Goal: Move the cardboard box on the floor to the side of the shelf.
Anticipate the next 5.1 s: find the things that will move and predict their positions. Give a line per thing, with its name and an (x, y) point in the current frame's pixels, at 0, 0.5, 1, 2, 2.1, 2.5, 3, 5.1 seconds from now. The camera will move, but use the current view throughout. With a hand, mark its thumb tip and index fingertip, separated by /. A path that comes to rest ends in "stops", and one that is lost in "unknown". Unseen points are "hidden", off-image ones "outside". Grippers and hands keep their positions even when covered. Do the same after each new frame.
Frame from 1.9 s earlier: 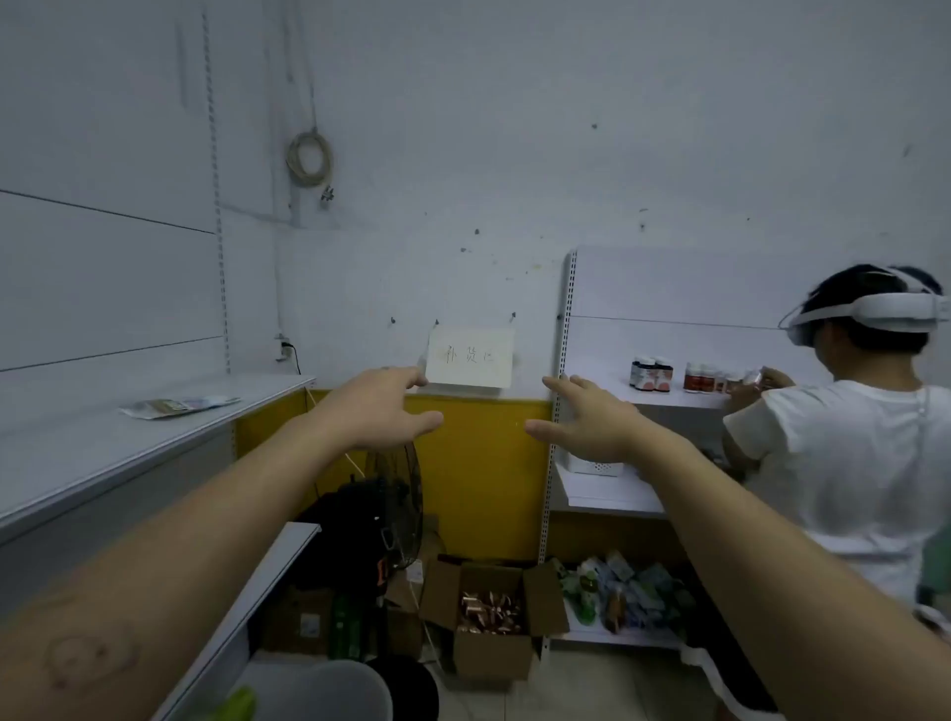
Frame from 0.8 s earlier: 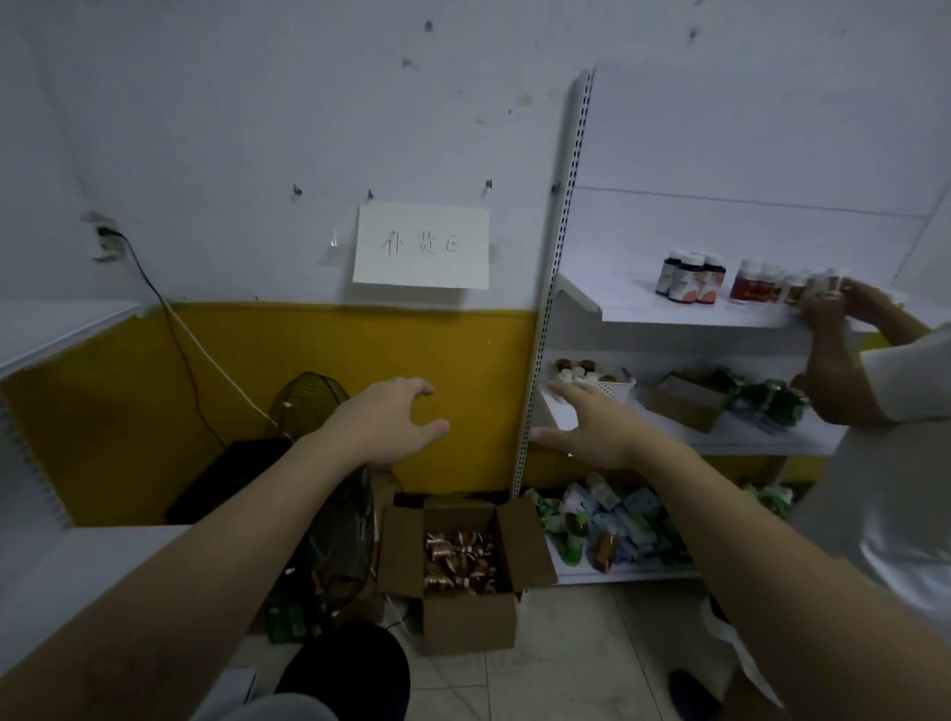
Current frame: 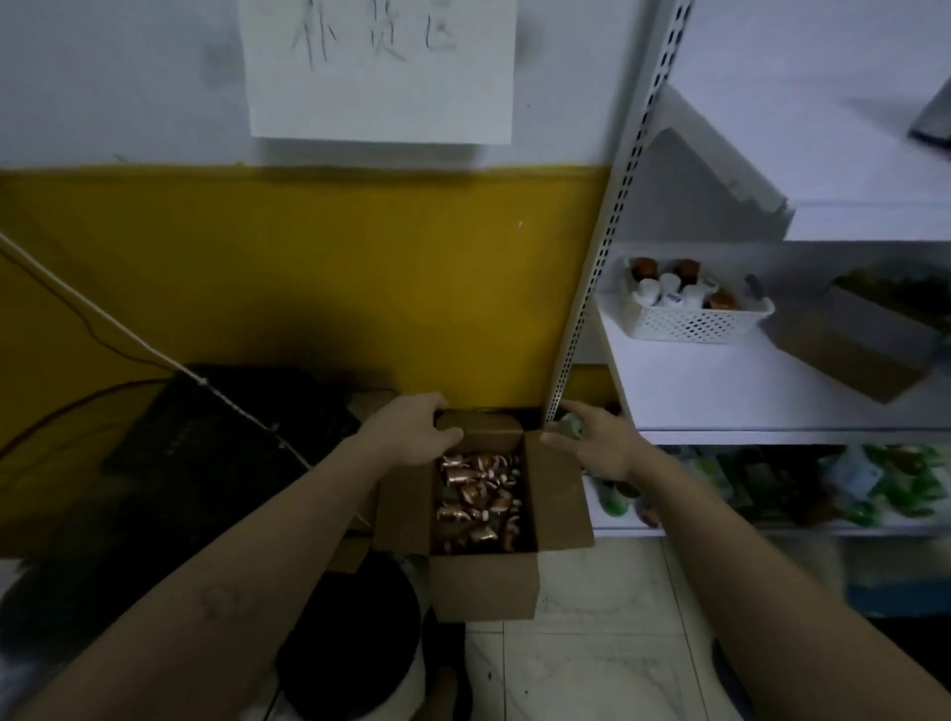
open cardboard box: (483, 513) (483, 513) (483, 513) (484, 507) (481, 509) (484, 501) (486, 447) hidden
right hand: (538, 431)/(560, 398) (524, 450)/(543, 445) (554, 498)/(582, 486) (516, 485)/(528, 495) (525, 485)/(535, 496) (529, 453)/(543, 462) (540, 381)/(553, 390) unknown

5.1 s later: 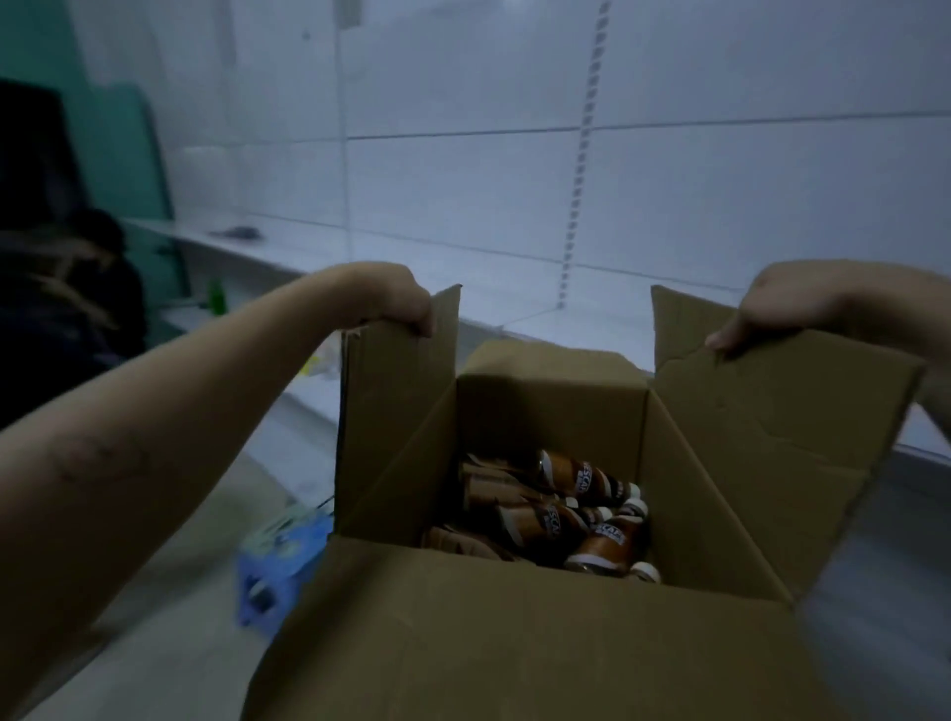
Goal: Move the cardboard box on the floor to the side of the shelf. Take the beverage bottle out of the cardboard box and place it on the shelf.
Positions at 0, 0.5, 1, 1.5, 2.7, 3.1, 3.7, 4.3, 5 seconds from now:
open cardboard box: (553, 528) (314, 572) (302, 565) (335, 558) (311, 677) outside (297, 653) outside outside
brown Nescafe coffee bottle: (639, 577) (639, 577) (639, 577) (639, 577) (639, 577) (639, 577) (639, 577) outside outside
left hand: (437, 328)/(416, 321) (233, 456)/(216, 471) (265, 499)/(242, 512) (327, 508)/(316, 511) (372, 640)/(364, 619) (360, 698)/(357, 675) (340, 624)/(357, 627) outside outside
right hand: (708, 355)/(746, 356) (424, 469)/(438, 470) (391, 529)/(402, 550) (403, 570)/(401, 581) outside outside (276, 662)/(270, 691) outside outside

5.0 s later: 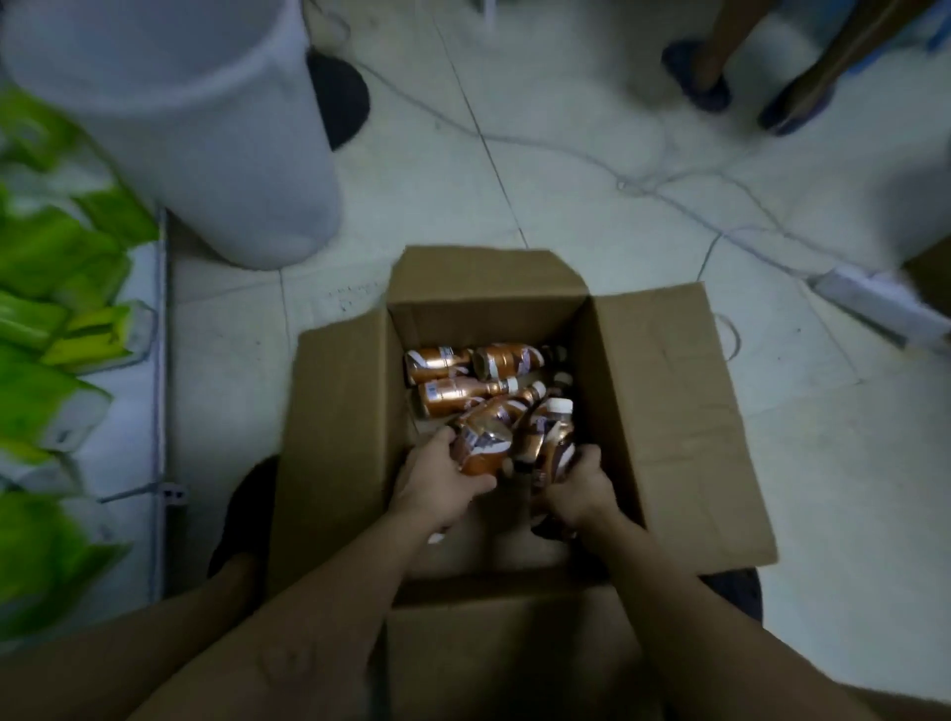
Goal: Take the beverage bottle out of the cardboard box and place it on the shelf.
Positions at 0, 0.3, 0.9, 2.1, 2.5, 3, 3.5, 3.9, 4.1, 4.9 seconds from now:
brown Nescafe coffee bottle: (475, 453) (294, 304) hidden hidden hidden hidden hidden hidden hidden hidden
brown Nescafe coffee bottle: (550, 453) (417, 284) hidden hidden hidden hidden hidden hidden hidden hidden
brown Nescafe coffee bottle: (454, 459) (454, 459) (454, 459) (454, 459) (454, 459) (454, 459) (454, 459) (454, 459) (464, 462) (485, 411)
brown Nescafe coffee bottle: (540, 421) (540, 421) (540, 421) (540, 421) (540, 421) (540, 421) (540, 421) (540, 421) (540, 421) (569, 397)
left hand: (501, 481)/(474, 439) (305, 334)/(216, 237) unknown
right hand: (531, 485)/(567, 451) (370, 431)/(429, 270) unknown

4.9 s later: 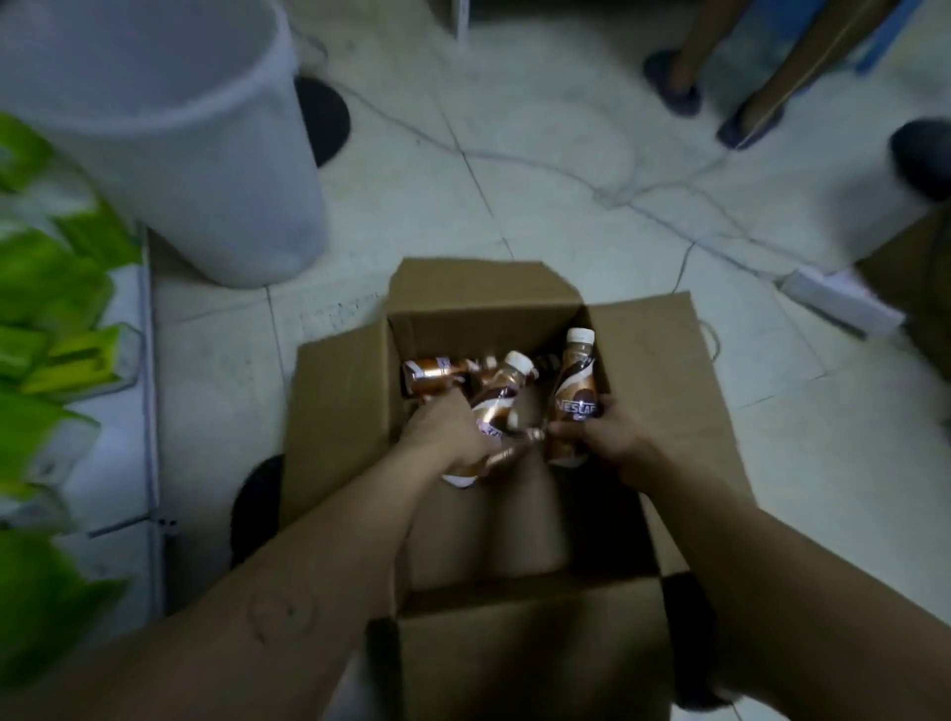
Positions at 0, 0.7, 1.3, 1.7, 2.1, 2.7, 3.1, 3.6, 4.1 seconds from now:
brown Nescafe coffee bottle: (449, 415) (449, 415) (449, 415) (449, 415) (449, 415) (449, 415) (449, 415) (449, 415) (468, 437)
brown Nescafe coffee bottle: (489, 433) (489, 433) (489, 433) (489, 433) (489, 433) (489, 433) (489, 433) (489, 433) (515, 454)

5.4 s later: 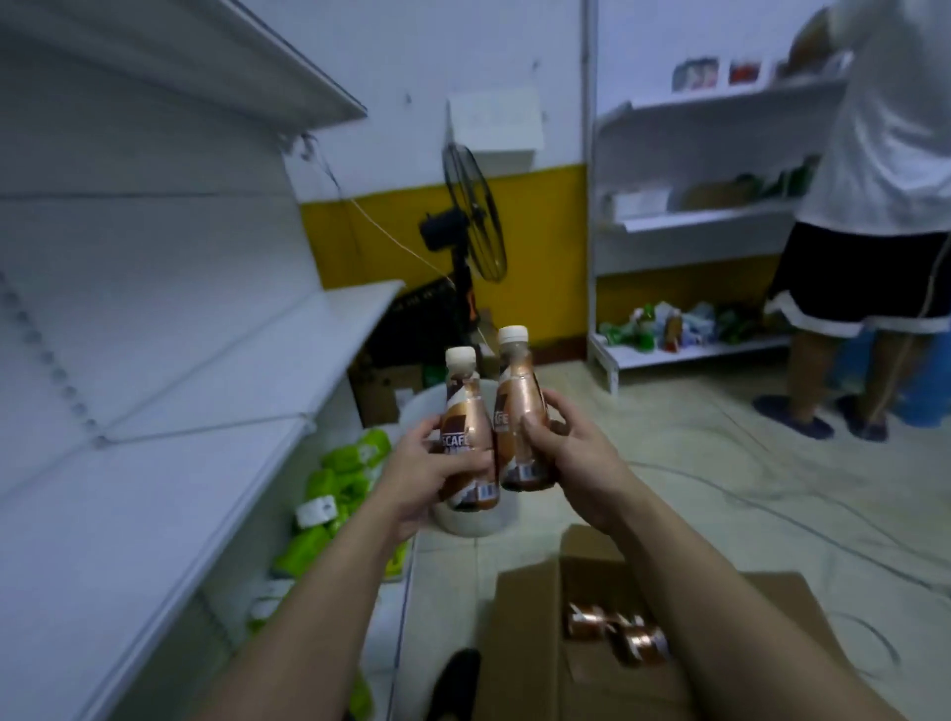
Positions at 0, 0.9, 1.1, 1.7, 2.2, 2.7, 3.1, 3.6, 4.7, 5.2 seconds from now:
brown Nescafe coffee bottle: (467, 434) outside outside outside outside outside stops
brown Nescafe coffee bottle: (522, 413) outside outside outside outside outside stops
brown Nescafe coffee bottle: (591, 621) (591, 621) (591, 621) (591, 621) (591, 621) (591, 621) (591, 621) (591, 621) (620, 658) (639, 565)
brown Nescafe coffee bottle: (640, 641) (640, 641) (640, 641) (640, 641) (640, 641) (640, 641) (640, 641) (640, 641) (656, 647) (675, 578)
left hand: (494, 475)/(466, 430) outside outside outside outside (5, 500)/outside (493, 504)/(464, 444) (624, 620)/(597, 582) (629, 674)/(607, 649) (655, 584)/(630, 554)
right hand: (521, 423)/(524, 390) outside outside outside outside (60, 519)/(108, 407) (515, 508)/(540, 445) (666, 631)/(686, 610) (635, 648)/(663, 659) (659, 590)/(667, 574)

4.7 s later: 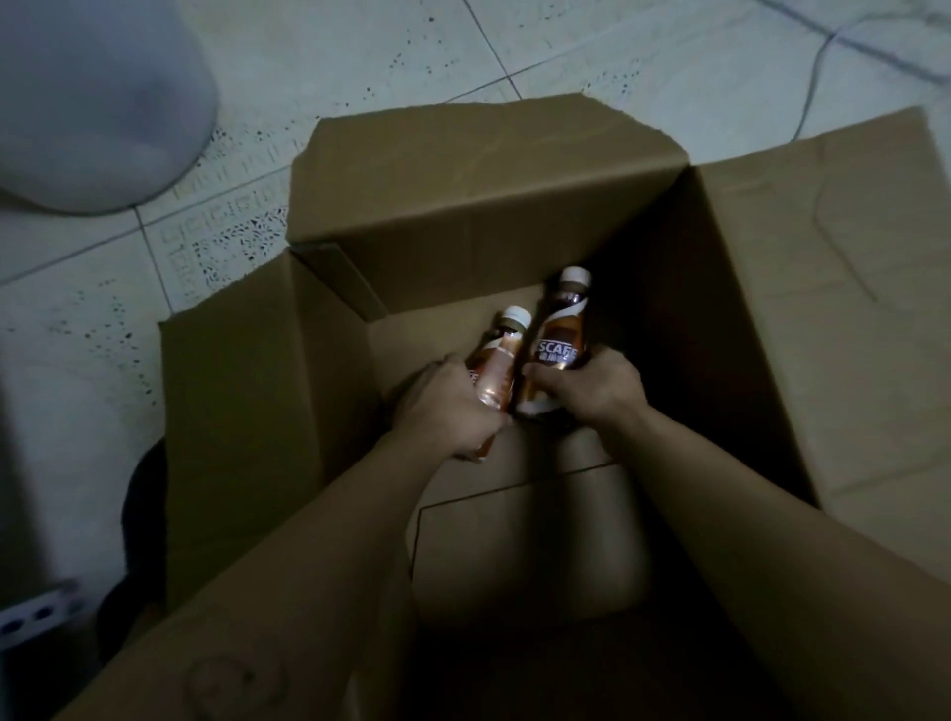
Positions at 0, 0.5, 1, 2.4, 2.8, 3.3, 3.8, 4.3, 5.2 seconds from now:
brown Nescafe coffee bottle: (492, 379) (565, 249) hidden hidden hidden hidden hidden hidden hidden
brown Nescafe coffee bottle: (554, 345) (720, 268) hidden hidden hidden hidden hidden hidden hidden
left hand: (513, 416)/(469, 373) (649, 334)/(538, 221) unknown
right hand: (521, 369)/(565, 358) (663, 355)/(657, 257) unknown

